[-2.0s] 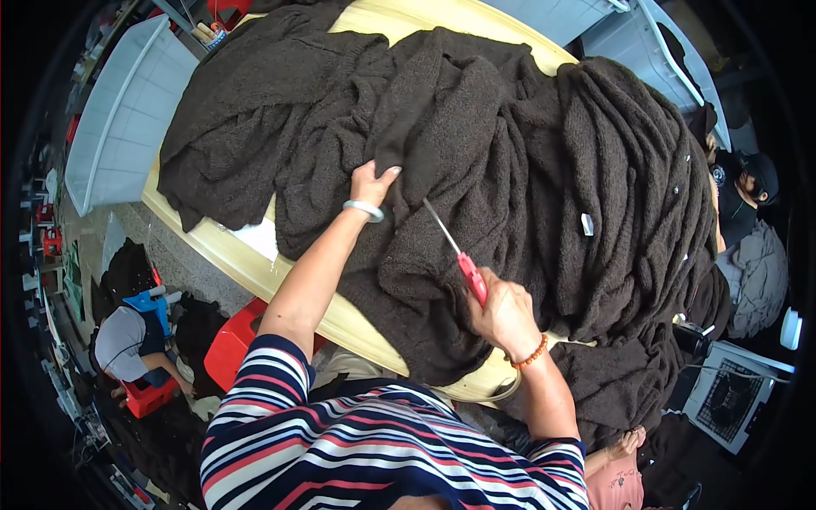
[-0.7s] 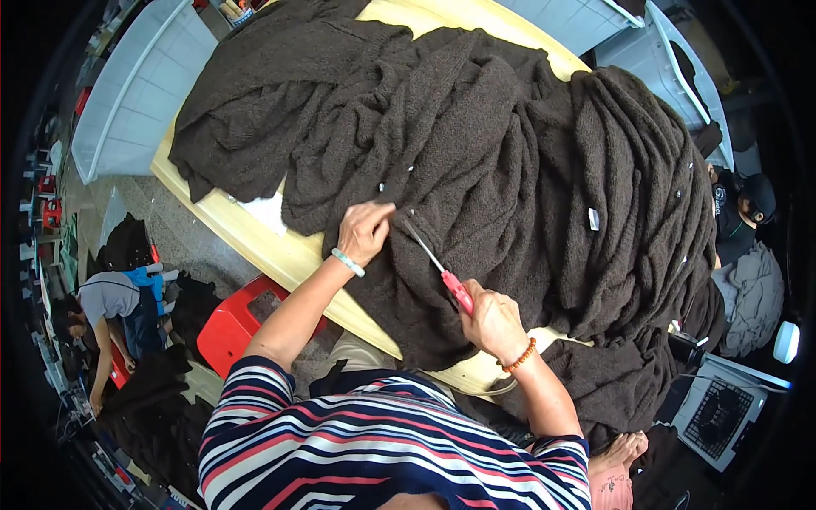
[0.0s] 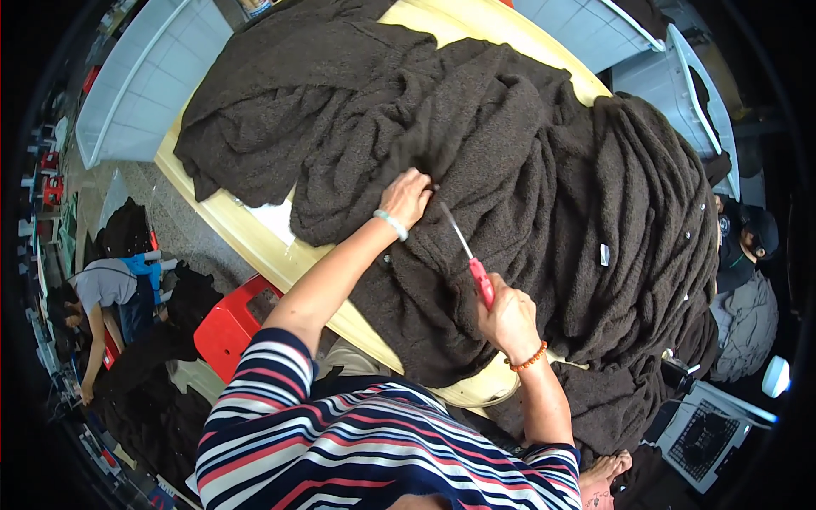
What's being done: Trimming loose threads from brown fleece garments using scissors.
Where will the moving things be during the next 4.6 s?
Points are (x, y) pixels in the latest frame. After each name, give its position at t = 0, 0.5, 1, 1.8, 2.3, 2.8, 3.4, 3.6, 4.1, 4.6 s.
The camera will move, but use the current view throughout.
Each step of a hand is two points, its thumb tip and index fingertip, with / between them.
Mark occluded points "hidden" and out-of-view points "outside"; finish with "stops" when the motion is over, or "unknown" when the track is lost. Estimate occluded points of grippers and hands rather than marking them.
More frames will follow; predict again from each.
red-handled air blow gun: (478, 270) (456, 303) (477, 332) (529, 345) (502, 323) (490, 297) (465, 250) (481, 285) (489, 186) (496, 290)
brown fleece cardigan: (465, 210) (461, 216) (461, 232) (461, 202) (304, 170) (140, 115) (255, 88) stops
brown fleece cardigan: (347, 159) (347, 159) (347, 159) (347, 159) (347, 159) (347, 159) (422, 142) (419, 162) (421, 176) (426, 171)
left hand: (427, 193)/(426, 181) (419, 207)/(419, 201) (366, 236)/(347, 212) (425, 313)/(434, 294) (107, 287)/(90, 247) unknown
right hand: (481, 295)/(487, 284) (467, 328)/(475, 321) (485, 353)/(489, 344) (523, 364)/(528, 358) (495, 339)/(503, 337) (481, 312)/(487, 314) (464, 273)/(471, 271) (480, 304)/(487, 301) (497, 221)/(501, 216) (502, 311)/(505, 305)

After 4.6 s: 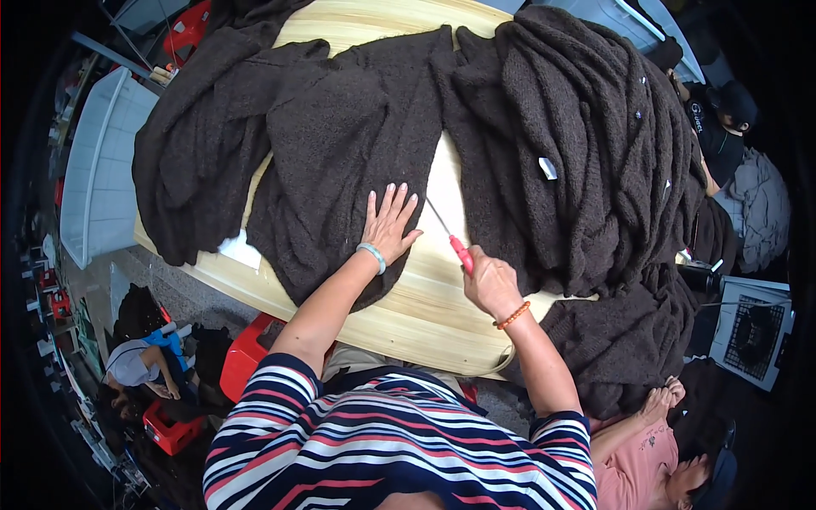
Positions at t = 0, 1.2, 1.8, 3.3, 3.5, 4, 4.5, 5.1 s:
red-handled air blow gun: (458, 246) (458, 291) (441, 324) (492, 226) (495, 255) (504, 268) (444, 271) (439, 259)
brown fleece cardigan: (351, 159) (344, 164) (337, 168) (372, 175) (379, 177) (392, 175) (381, 178) (379, 175)
left hand: (418, 232)/(414, 196) (404, 249)/(394, 215) (401, 289)/(399, 257) (416, 250)/(417, 210) (440, 239)/(445, 191) (349, 160)/(343, 138) (386, 205)/(379, 160) (387, 194)/(376, 148)
right hand: (471, 266)/(473, 259) (466, 312)/(474, 302) (456, 339)/(463, 330) (482, 248)/(484, 230) (489, 274)/(493, 255) (498, 284)/(500, 264) (449, 290)/(452, 271) (446, 279)/(455, 272)

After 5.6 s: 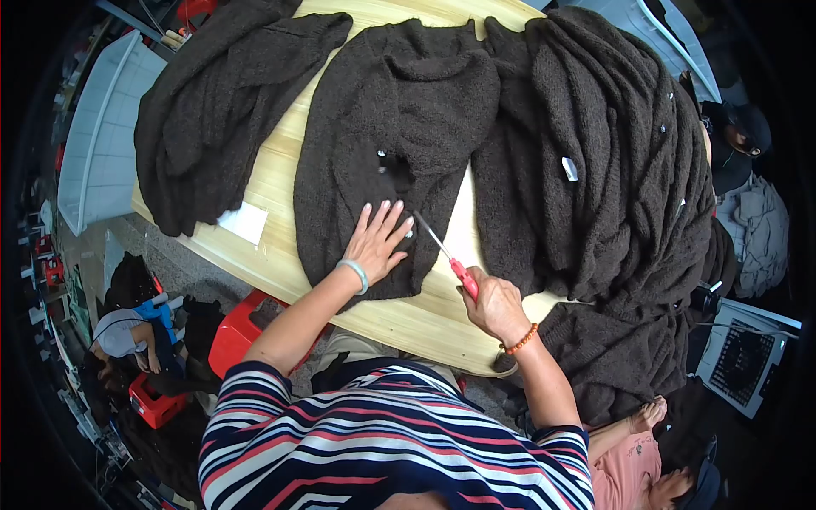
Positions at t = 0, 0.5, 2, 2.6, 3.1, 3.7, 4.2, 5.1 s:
red-handled air blow gun: (459, 269) (443, 261) (453, 303) (470, 308) (503, 360) (525, 376) (542, 388) (727, 258)
brown fleece cardigan: (389, 156) (385, 147) (383, 159) (374, 136) (571, 237) (708, 364) (662, 362) (662, 362)
pile of brown fleece garments: (602, 156) (602, 156) (602, 156) (602, 156) (602, 156) (602, 156) (602, 156) (562, 149)
left hand: (406, 249)/(412, 212) (397, 250)/(406, 226) (399, 249)/(401, 215) (327, 215)/(326, 178) (696, 341)/(734, 238) (717, 434)/(731, 424) (628, 296)/(632, 277) (465, 79)/(470, 89)
right hand: (466, 289)/(471, 281) (451, 288)/(460, 283) (460, 323)/(463, 314) (471, 330)/(475, 319) (496, 364)/(504, 355) (520, 384)/(523, 380) (537, 386)/(530, 392) (717, 254)/(708, 263)

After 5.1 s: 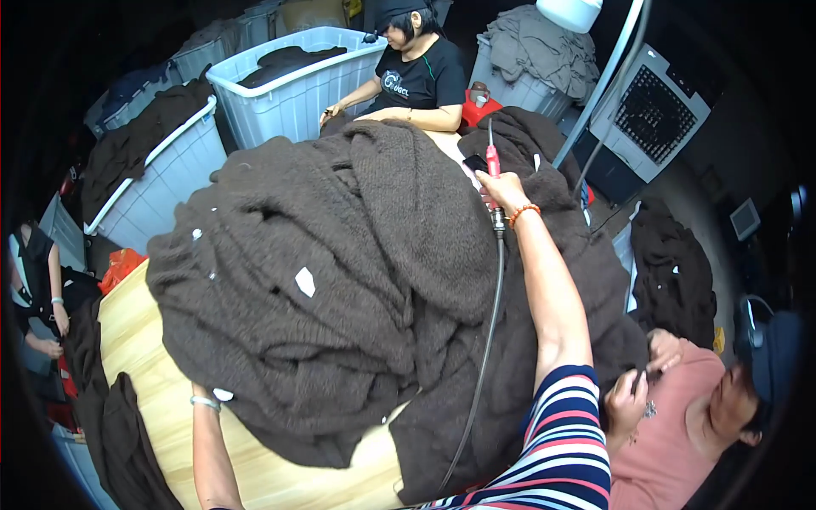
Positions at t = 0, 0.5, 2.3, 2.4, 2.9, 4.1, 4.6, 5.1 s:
red-handled air blow gun: (492, 158) hidden (500, 258) (517, 263) (496, 269) (352, 317) (388, 345) (398, 376)
pile of brown fleece garments: (325, 280) (325, 294) (342, 309) (337, 302) stops
brown fleece cardigan with white label: (331, 242) (327, 255) (335, 273) (333, 274) (333, 259) (294, 263) (292, 266) (291, 277)
left hand: (199, 349)/(215, 344) (180, 314)/(195, 310) (247, 331)/(222, 318) (237, 331)/(228, 327) (273, 239)/(233, 232) (265, 253)/(265, 253) (270, 302)/(267, 286) (279, 344)/(271, 328)
right hand: (479, 174)/(487, 191) (434, 191)/(446, 199) (494, 271)/(500, 288) (513, 279)/(522, 287) (498, 286)/(492, 268) (365, 339)/(371, 325) (404, 364)/(405, 350) (416, 388)/(416, 378)

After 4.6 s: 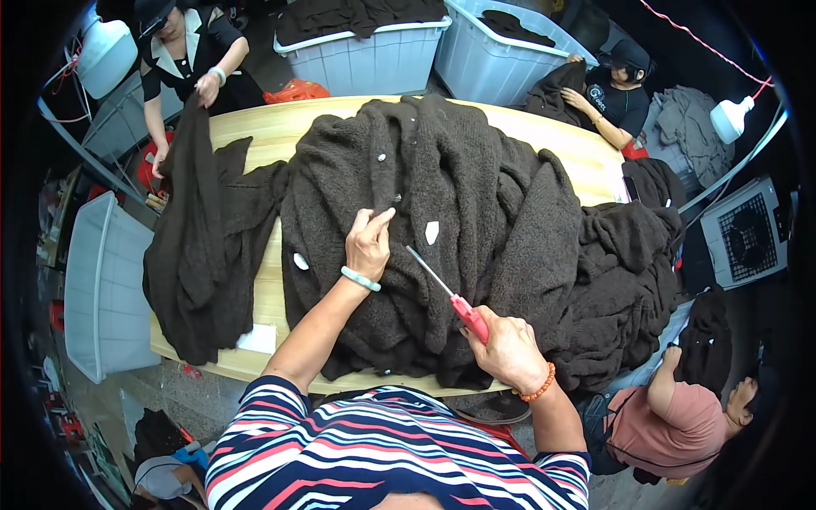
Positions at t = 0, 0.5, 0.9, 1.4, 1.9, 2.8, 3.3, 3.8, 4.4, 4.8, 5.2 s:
red-handled air blow gun: (464, 309) (454, 335) (441, 342) (450, 317) (447, 291) (442, 269) (425, 238) (440, 273) (450, 318) (436, 316) (454, 227)
left hand: (385, 222)/(390, 208) (375, 259)/(377, 244) (385, 272)/(385, 265) (373, 200)/(357, 179) (381, 202)/(375, 195) (388, 174)/(373, 153) (377, 172)/(373, 168) (369, 220)/(368, 210) (380, 250)/(383, 240) (364, 245)/(357, 227) (315, 224)/(313, 205)
right hand: (467, 330)/(474, 320) (461, 352)/(466, 345) (454, 360)/(459, 354) (459, 335)/(459, 322) (455, 309)/(455, 300) (451, 287)/(455, 284) (436, 256)/(443, 255) (449, 290)/(453, 285) (461, 335)/(466, 329) (449, 336)/(453, 327) (445, 250)/(449, 240)

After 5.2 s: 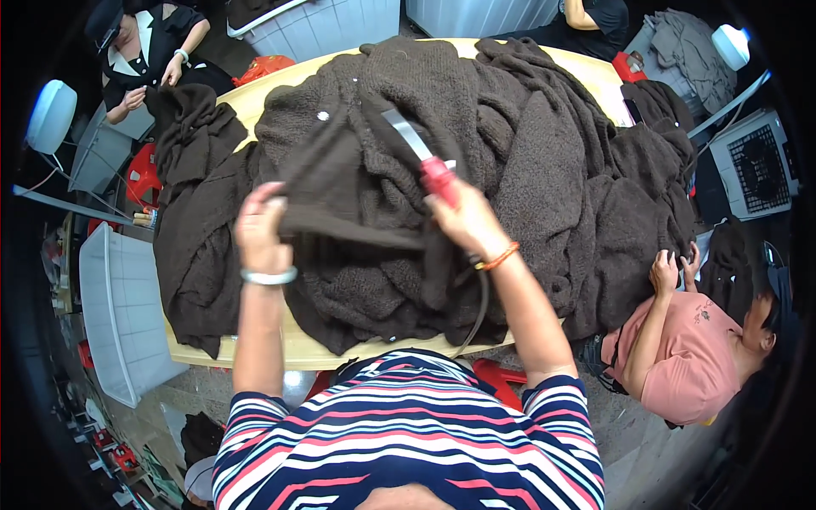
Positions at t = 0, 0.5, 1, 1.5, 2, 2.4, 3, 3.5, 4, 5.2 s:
red-handled air blow gun: (436, 173) (502, 192) (477, 180) (423, 231) (426, 254) (418, 238) (417, 241) (413, 231) (429, 233) (401, 174)
brown fleece cardigan with white label: (389, 166) (384, 160) (383, 157) (382, 160) (381, 159) (380, 159) (380, 159) (382, 157) (380, 153) (375, 137)
left hand: (281, 202)/(275, 183) (273, 224)/(262, 207) (375, 175)/(372, 163) (376, 193)/(372, 184) (373, 199)/(371, 193) (373, 202)/(370, 195) (372, 201)/(364, 184) (374, 202)/(351, 172) (371, 177)/(352, 156) (351, 142)/(347, 135)
right hand: (430, 200)/(433, 188) (490, 213)/(489, 189) (466, 198)/(466, 183) (436, 251)/(436, 236) (441, 277)/(443, 264) (432, 257)/(436, 246) (434, 261)/(438, 252) (429, 252)/(432, 242) (444, 256)/(443, 242) (410, 197)/(420, 187)

